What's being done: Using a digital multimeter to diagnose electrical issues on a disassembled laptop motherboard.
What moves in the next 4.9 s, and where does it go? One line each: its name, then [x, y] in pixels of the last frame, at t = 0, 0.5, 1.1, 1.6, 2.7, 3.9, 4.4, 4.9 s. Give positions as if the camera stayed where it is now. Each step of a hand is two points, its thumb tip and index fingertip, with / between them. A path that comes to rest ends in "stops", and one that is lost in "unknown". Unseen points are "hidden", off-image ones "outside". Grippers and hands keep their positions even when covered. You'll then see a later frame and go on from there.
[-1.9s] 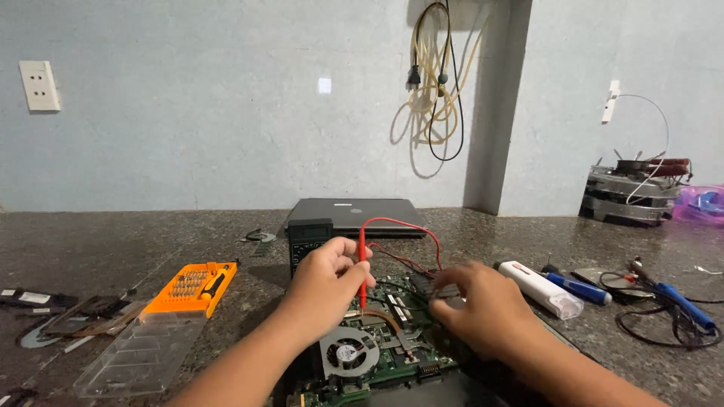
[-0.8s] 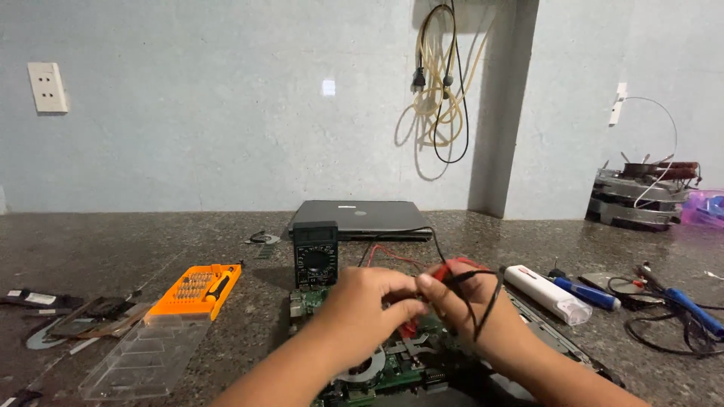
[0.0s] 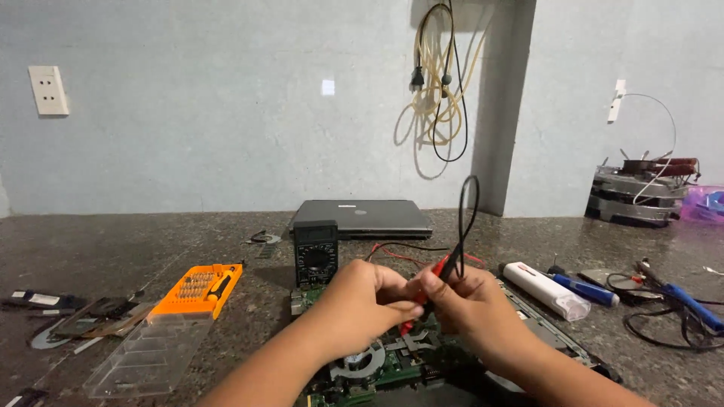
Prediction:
black digital multimeter: [316, 253] [316, 253] [292, 213] [403, 262] [318, 216] [334, 246] [328, 240] [327, 247]
red test probe with lead: [430, 284] [461, 288] [467, 277] [469, 240] [493, 290] stops
black test probe with lead: [443, 276] [474, 256] [479, 257] [458, 234] hidden hidden hidden hidden
left hand: [421, 309]/[395, 321] [305, 214]/[295, 199] [293, 226]/[292, 231] [389, 267]/[394, 251] [305, 211]/[322, 222] [350, 242]/[339, 235] [346, 235]/[338, 235] [324, 215]/[366, 241]
right hand: [425, 275]/[410, 296] [462, 249]/[463, 281] [466, 252]/[446, 236] [462, 247]/[430, 265] [359, 265]/[374, 248] [367, 276]/[378, 286] [374, 269]/[372, 276] [370, 279]/[367, 266]

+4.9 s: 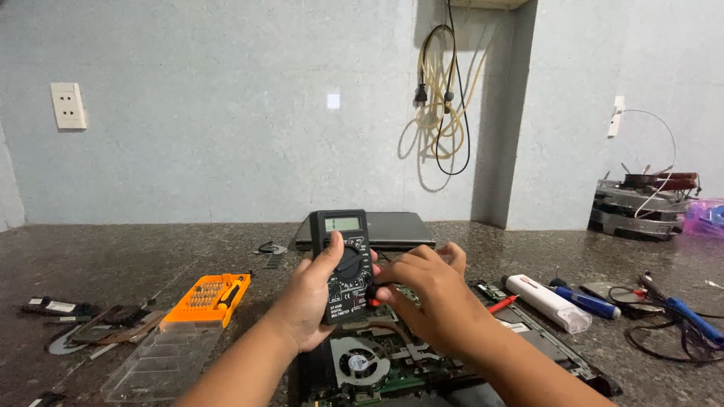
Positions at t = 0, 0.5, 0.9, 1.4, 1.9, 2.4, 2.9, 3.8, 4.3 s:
black digital multimeter: [344, 265] [357, 260] [355, 261] [355, 261] [353, 259] [339, 258] [335, 257] [339, 254] [338, 250]
left hand: [336, 231]/[375, 256] [364, 245]/[369, 233] [359, 243]/[367, 237] [359, 239]/[365, 244] [357, 242]/[367, 238] [331, 230]/[358, 242] [321, 233]/[354, 237] [320, 229]/[360, 238] [327, 219]/[362, 236]
right hand: [379, 293]/[376, 280] [373, 297]/[383, 291] [372, 292]/[394, 293] [371, 291]/[399, 299] [377, 287]/[389, 297] [370, 288]/[397, 289] [374, 281]/[404, 270] [379, 275]/[381, 293] [379, 273]/[380, 291]

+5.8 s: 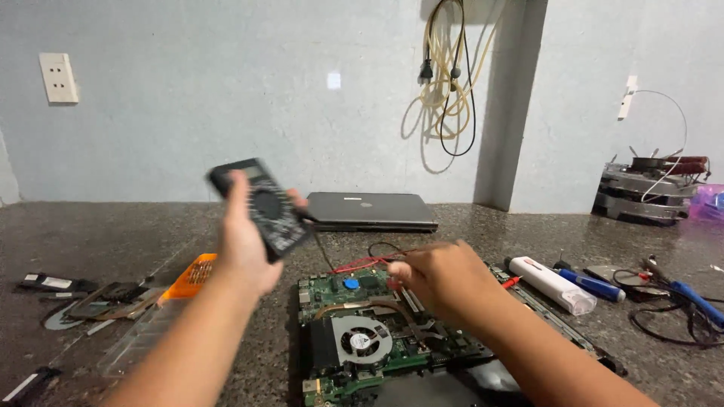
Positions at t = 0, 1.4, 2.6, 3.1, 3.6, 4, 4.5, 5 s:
black digital multimeter: [262, 208] [245, 199] [369, 232] [367, 237] [371, 247] [385, 258] [395, 279] [392, 282]
left hand: [231, 171]/[273, 184] [234, 166]/[262, 179] [373, 257]/[356, 212] [379, 244]/[382, 221] [382, 250]/[388, 236] [396, 275]/[386, 224] [403, 293]/[387, 223] [403, 297]/[383, 228]
right hand: [392, 270]/[407, 283] [391, 281]/[397, 260] [412, 245]/[411, 217] [383, 273]/[375, 224] [391, 274]/[374, 226] [401, 267]/[382, 222] [394, 270]/[375, 243] [394, 277]/[377, 250]

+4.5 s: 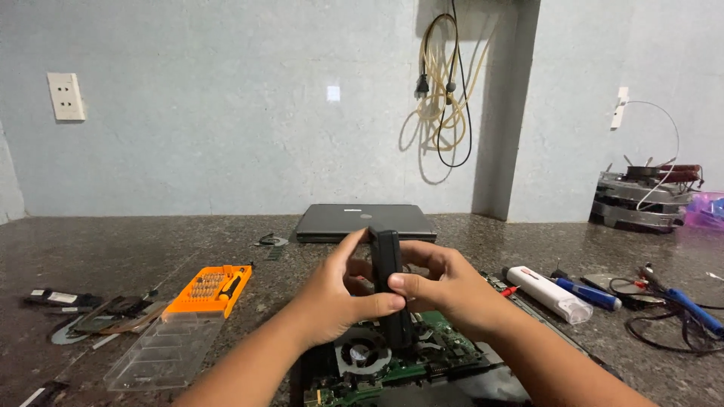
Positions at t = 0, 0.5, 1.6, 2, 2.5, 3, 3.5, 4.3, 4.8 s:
black digital multimeter: [391, 287] [388, 290] [372, 264] [367, 258] [380, 285] [390, 286] [391, 288] [392, 288] [400, 287]
left hand: [399, 300]/[383, 233] [399, 305]/[380, 237] [379, 267]/[379, 233] [378, 260]/[371, 239] [355, 236]/[396, 281] [396, 288]/[393, 243] [392, 291]/[391, 243] [390, 286]/[389, 241] [393, 271]/[395, 252]
right hand: [391, 278]/[372, 252] [390, 285]/[374, 259] [389, 295]/[367, 246] [387, 293]/[369, 242] [380, 328]/[371, 243] [416, 244]/[379, 249] [396, 271]/[379, 252] [397, 265]/[381, 249] [402, 253]/[384, 269]

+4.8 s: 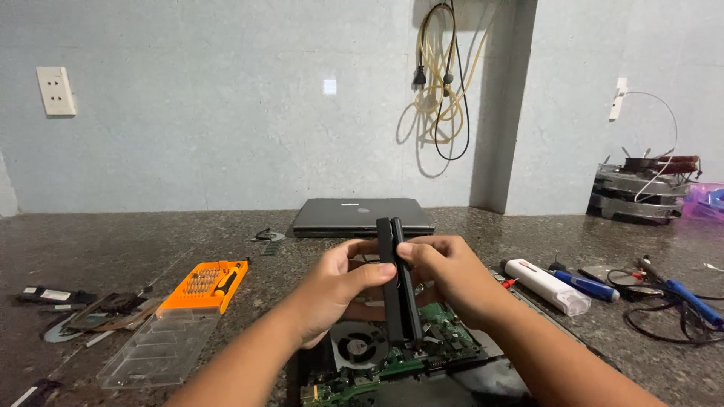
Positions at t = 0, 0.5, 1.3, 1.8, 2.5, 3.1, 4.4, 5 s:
black digital multimeter: [398, 282] [391, 281] [385, 237] [386, 243] [377, 247] [382, 260] [385, 264] [393, 236]
left hand: [391, 266]/[393, 247] [395, 282]/[400, 249] [371, 265]/[364, 225] [342, 227]/[348, 222] [344, 226]/[356, 224] [355, 223]/[366, 222] [356, 225]/[367, 229] [396, 261]/[387, 246]
right hand: [400, 247]/[382, 264] [390, 267]/[385, 242] [406, 246]/[415, 223] [416, 221]/[405, 228] [395, 250]/[393, 255] [396, 256]/[386, 268] [395, 256]/[387, 253] [396, 265]/[406, 245]

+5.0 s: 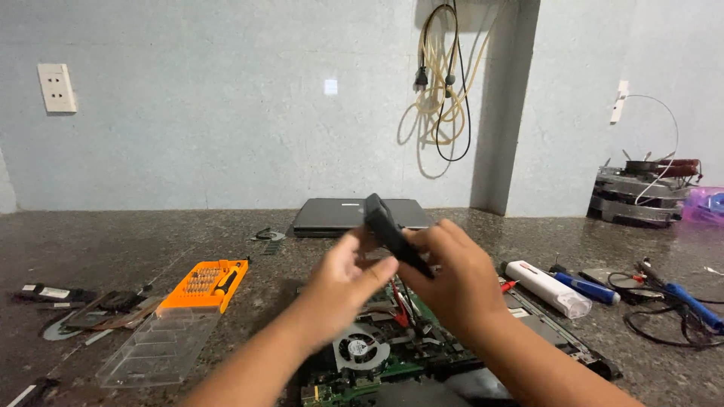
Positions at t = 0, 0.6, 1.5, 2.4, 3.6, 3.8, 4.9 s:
black digital multimeter: [396, 236] [375, 248] [396, 246] [386, 251] [385, 248] [387, 251] [386, 264]
left hand: [399, 262]/[390, 247] [342, 233]/[331, 224] [386, 245]/[389, 236] [367, 238]/[381, 227] [358, 232]/[375, 216] [362, 234]/[379, 222] [388, 258]/[389, 232]
right hand: [398, 266]/[408, 246] [402, 246]/[390, 254] [403, 254]/[420, 269] [397, 260]/[411, 271] [407, 237]/[419, 223] [408, 236]/[395, 241] [407, 261]/[399, 255]

